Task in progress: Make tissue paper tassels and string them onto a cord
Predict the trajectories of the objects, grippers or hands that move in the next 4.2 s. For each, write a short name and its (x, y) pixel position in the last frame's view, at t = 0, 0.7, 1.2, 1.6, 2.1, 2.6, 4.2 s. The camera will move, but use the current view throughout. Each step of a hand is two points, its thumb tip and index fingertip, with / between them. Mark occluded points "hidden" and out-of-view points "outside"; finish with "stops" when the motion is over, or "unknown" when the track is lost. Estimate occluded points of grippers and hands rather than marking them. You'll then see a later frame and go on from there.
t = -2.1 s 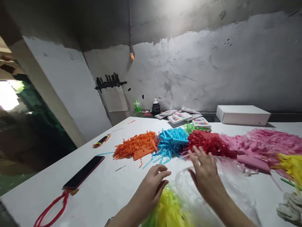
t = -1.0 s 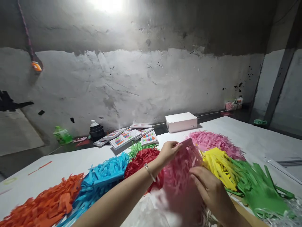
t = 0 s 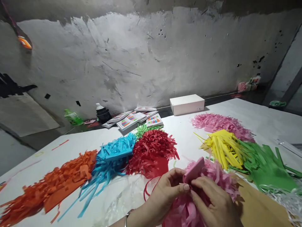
stack of pink fringed tissue paper: (198, 189) (198, 191) (199, 192) (198, 189) (201, 185) (200, 181) (169, 140)
left hand: (191, 189)/(187, 177) (190, 190)/(186, 181) (190, 193)/(187, 184) (191, 195)/(187, 183) (185, 191)/(191, 185) (181, 201)/(191, 191) (157, 115)/(158, 116)
right hand: (191, 191)/(189, 187) (191, 191)/(190, 198) (191, 192)/(191, 200) (192, 190)/(193, 201) (198, 195)/(194, 189) (204, 193)/(195, 180) (287, 194)/(283, 180)

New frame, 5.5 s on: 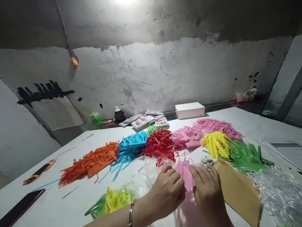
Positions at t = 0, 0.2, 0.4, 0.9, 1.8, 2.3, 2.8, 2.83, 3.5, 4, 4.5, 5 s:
single pink fringed tissue sheet: (186, 180) (186, 196) (187, 212) outside outside outside outside outside outside outside outside outside
left hand: (183, 187)/(182, 193) (180, 197)/(175, 168) (179, 195)/(177, 179) (173, 203)/(179, 217) (151, 220)/(152, 206) outside outside outside outside outside outside outside
right hand: (198, 180)/(188, 169) (207, 200)/(194, 186) (209, 221)/(195, 203) (205, 225)/(194, 207) outside outside outside outside outside outside outside outside

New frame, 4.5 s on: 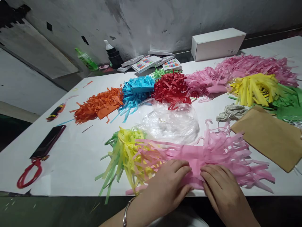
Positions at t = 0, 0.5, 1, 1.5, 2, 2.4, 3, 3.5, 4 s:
single pink fringed tissue sheet: (194, 164) (199, 165) (199, 166) (200, 165) (194, 165) (191, 160) (188, 164) (194, 169) (192, 166)
left hand: (189, 184)/(194, 172) (187, 174)/(192, 179) (184, 176)/(191, 179) (179, 174)/(190, 176) (180, 166)/(186, 169) (180, 147)/(178, 154) (166, 153)/(175, 146) (186, 171)/(189, 174) (181, 158)/(179, 164)
right hand: (208, 178)/(199, 175) (223, 175)/(219, 170) (282, 187)/(284, 165) (275, 173)/(282, 157) (207, 165)/(201, 168) (203, 148)/(203, 155) (204, 163)/(194, 163) (209, 175)/(198, 171) (207, 158)/(205, 164)

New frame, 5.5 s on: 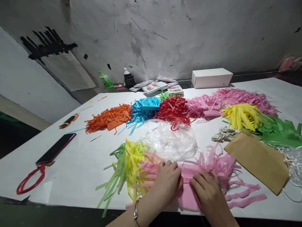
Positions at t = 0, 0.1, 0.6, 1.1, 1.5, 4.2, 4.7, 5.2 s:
left hand: (180, 177)/(179, 178) (185, 181)/(184, 178) (185, 183)/(184, 187) (183, 182)/(183, 183) (190, 189)/(187, 191) (156, 137)/(157, 139) (157, 137)/(159, 138) (153, 142)/(154, 146)
right hand: (196, 182)/(190, 186) (194, 181)/(191, 186) (204, 187)/(196, 189) (205, 184)/(201, 190) (203, 190)/(193, 187) unknown

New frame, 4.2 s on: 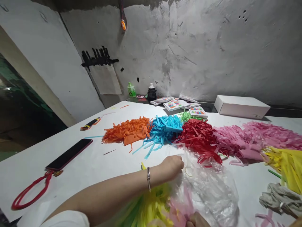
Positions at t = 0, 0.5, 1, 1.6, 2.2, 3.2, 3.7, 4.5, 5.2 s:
left hand: (178, 169)/(181, 173) (180, 169)/(183, 171) (195, 198)/(189, 197) outside outside outside outside (141, 184)/(139, 171) outside

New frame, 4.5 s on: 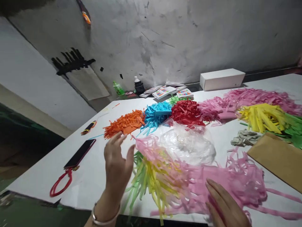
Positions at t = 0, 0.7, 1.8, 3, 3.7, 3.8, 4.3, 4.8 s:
single pink fringed tissue sheet: (204, 186) (219, 188) (224, 188) (215, 185) (216, 186) (216, 186) (215, 184) (213, 183)
left hand: (137, 147)/(133, 140) (200, 199)/(208, 202) (210, 196)/(212, 202) (198, 191)/(203, 198) (201, 194)/(204, 201) (200, 195)/(203, 201) (199, 199)/(204, 205) (199, 200)/(203, 207)
right hand: (209, 205)/(205, 186) (249, 217)/(239, 204) (255, 217)/(247, 210) (235, 209)/(228, 206) (235, 209)/(229, 207) (234, 210)/(230, 208) (219, 203)/(214, 208) (214, 204)/(212, 212)

